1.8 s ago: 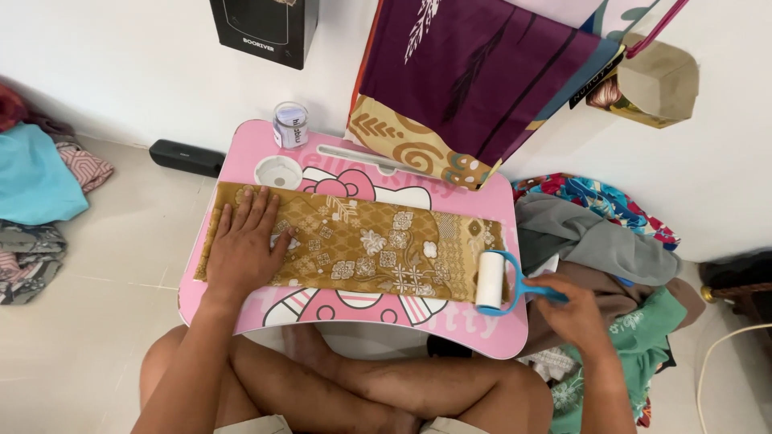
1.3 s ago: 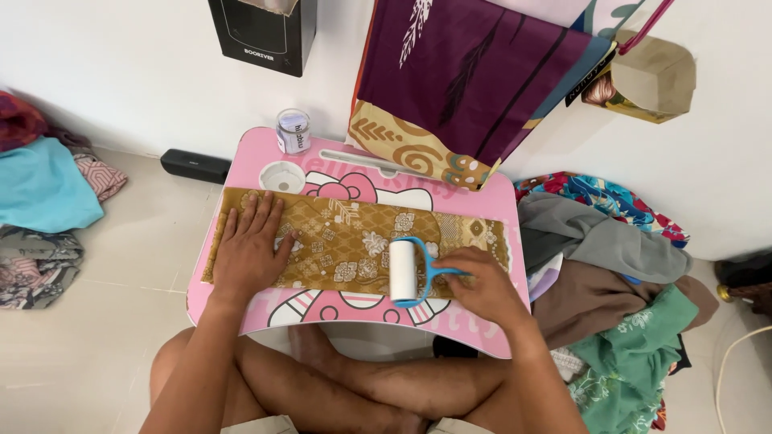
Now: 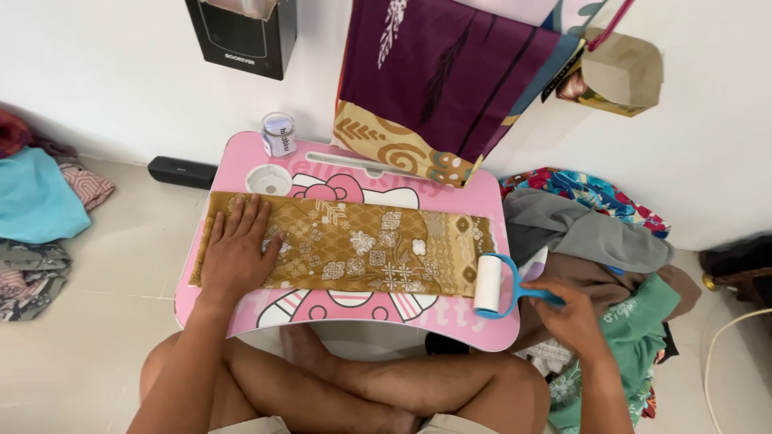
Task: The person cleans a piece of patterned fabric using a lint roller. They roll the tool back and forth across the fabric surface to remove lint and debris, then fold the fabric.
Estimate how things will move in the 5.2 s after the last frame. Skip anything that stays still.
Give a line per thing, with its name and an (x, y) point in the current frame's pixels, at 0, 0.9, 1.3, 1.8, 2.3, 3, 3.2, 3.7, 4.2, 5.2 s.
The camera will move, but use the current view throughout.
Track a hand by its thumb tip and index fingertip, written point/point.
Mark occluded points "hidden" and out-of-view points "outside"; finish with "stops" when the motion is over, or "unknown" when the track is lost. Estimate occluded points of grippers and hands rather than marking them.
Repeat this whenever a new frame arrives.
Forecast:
blue lint roller: (507, 287) (495, 236) (445, 253) (513, 282) (458, 282) (479, 259) (470, 221) (408, 214) (488, 234) (440, 279)
left hand: (283, 235)/(267, 205) (422, 322)/(393, 267) (413, 330)/(392, 269) (396, 322)/(391, 272) (392, 317)/(390, 271) (394, 326)/(407, 277) (395, 326)/(406, 277) (396, 322)/(391, 271) (392, 320)/(389, 271) (385, 311)/(387, 272)
right hand: (530, 299)/(520, 287) (513, 240)/(503, 230) (477, 256)/(461, 247) (536, 291)/(523, 280) (479, 285)/(470, 278) (488, 281)/(490, 261) (482, 241)/(482, 223) (435, 217)/(419, 208) (510, 240)/(496, 231) (466, 282)/(456, 276)

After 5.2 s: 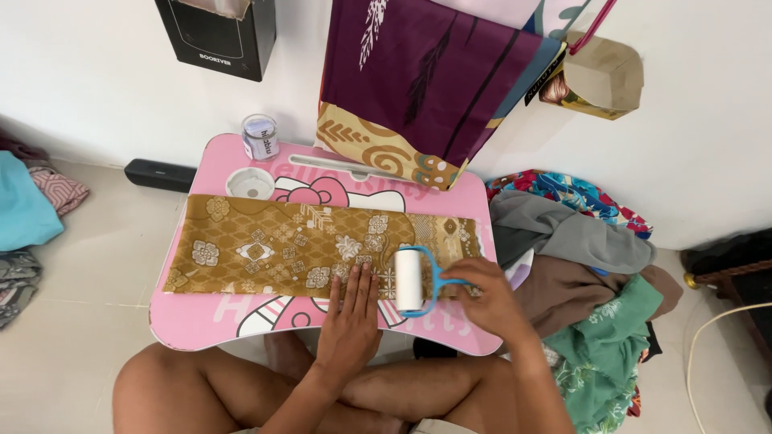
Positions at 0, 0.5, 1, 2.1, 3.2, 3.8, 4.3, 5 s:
blue lint roller: (428, 281) (496, 287) (355, 281) (321, 227) (418, 238) (476, 278) (409, 236) (483, 243)
left hand: (373, 315)/(375, 275) (390, 321)/(386, 278) (408, 329)/(410, 297) (400, 321)/(401, 287) (385, 333)/(361, 286) (344, 326)/(308, 280) stops
right hand: (455, 284)/(444, 278) (520, 297)/(508, 285) (383, 285)/(366, 278) (348, 230)/(330, 220) (441, 246)/(431, 236) (499, 284)/(487, 276) (435, 243)/(422, 232) (506, 247)/(493, 239)

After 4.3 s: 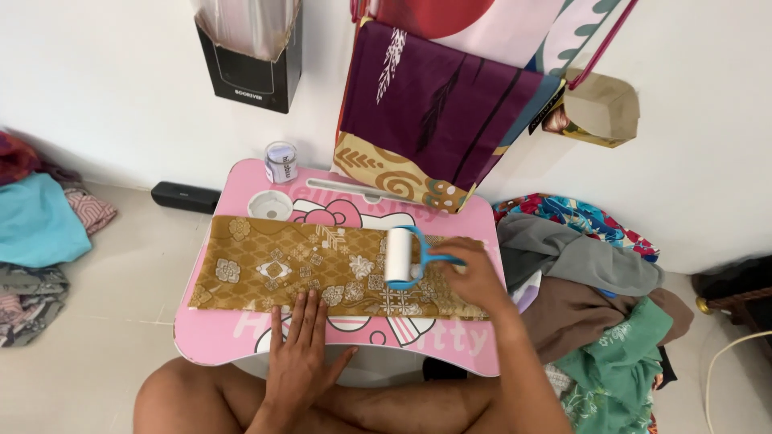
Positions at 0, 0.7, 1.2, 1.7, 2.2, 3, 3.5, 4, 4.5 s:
blue lint roller: (417, 257) (490, 264) (642, 136) (611, 133) (601, 138) stops
mustard patterned fabric: (345, 269) (345, 269) (345, 269) (345, 269) (345, 269) (349, 284) (347, 301) (335, 314) (337, 309)
right hand: (443, 264)/(430, 253) (512, 269)/(499, 260) (634, 172)/(649, 152) (609, 155)/(625, 141) (487, 319)/(485, 299) (494, 329)/(490, 325) (493, 350)/(486, 342) (470, 377)/(480, 362) (498, 362)/(495, 356)

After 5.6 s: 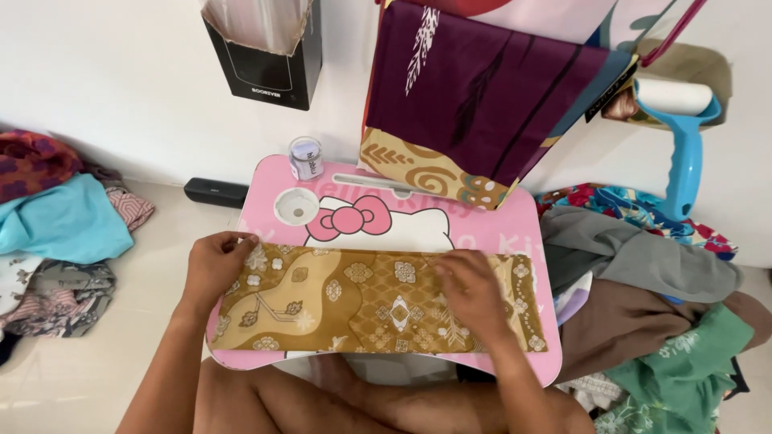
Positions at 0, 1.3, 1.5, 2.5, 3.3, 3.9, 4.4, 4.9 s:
mustard patterned fabric: (380, 301) (430, 295) (458, 296) (459, 295) (464, 300) (475, 297) (459, 295) (404, 287)
left hand: (261, 243)/(257, 241) (363, 238)/(347, 167) (450, 232)/(441, 160) (544, 298)/(529, 244) (488, 273)/(489, 201) (441, 261)/(435, 232) (429, 260)/(425, 227) (387, 249)/(372, 223)
right hand: (442, 270)/(435, 265) (413, 241)/(396, 225) (427, 242)/(404, 236) (543, 273)/(510, 273) (517, 275)/(510, 259) (532, 272)/(527, 261) (512, 268)/(517, 253) (467, 291)/(486, 254)

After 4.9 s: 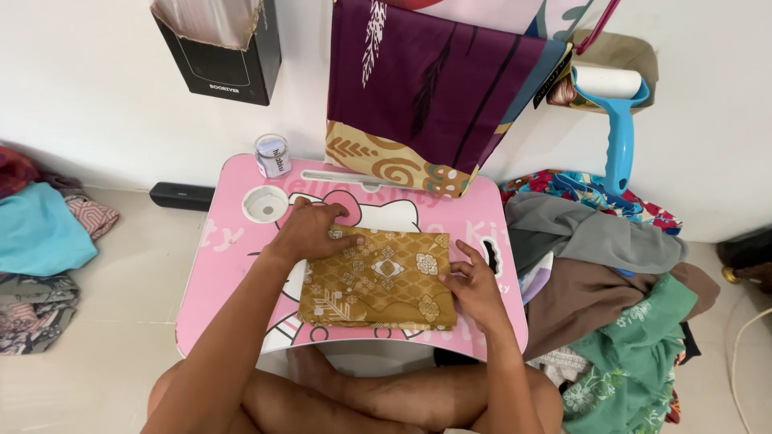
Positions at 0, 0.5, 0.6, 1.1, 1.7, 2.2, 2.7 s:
left hand: (361, 241)/(345, 217) (362, 240)/(343, 217) (358, 241)/(342, 209) (324, 330)/(315, 279) (306, 319)/(297, 289) (292, 313)/(292, 291) (294, 320)/(293, 298)
right hand: (440, 277)/(457, 241) (436, 303)/(459, 263) (437, 302)/(460, 262) (444, 293)/(462, 263) (443, 290)/(460, 268) (435, 298)/(452, 278) (438, 297)/(449, 276)

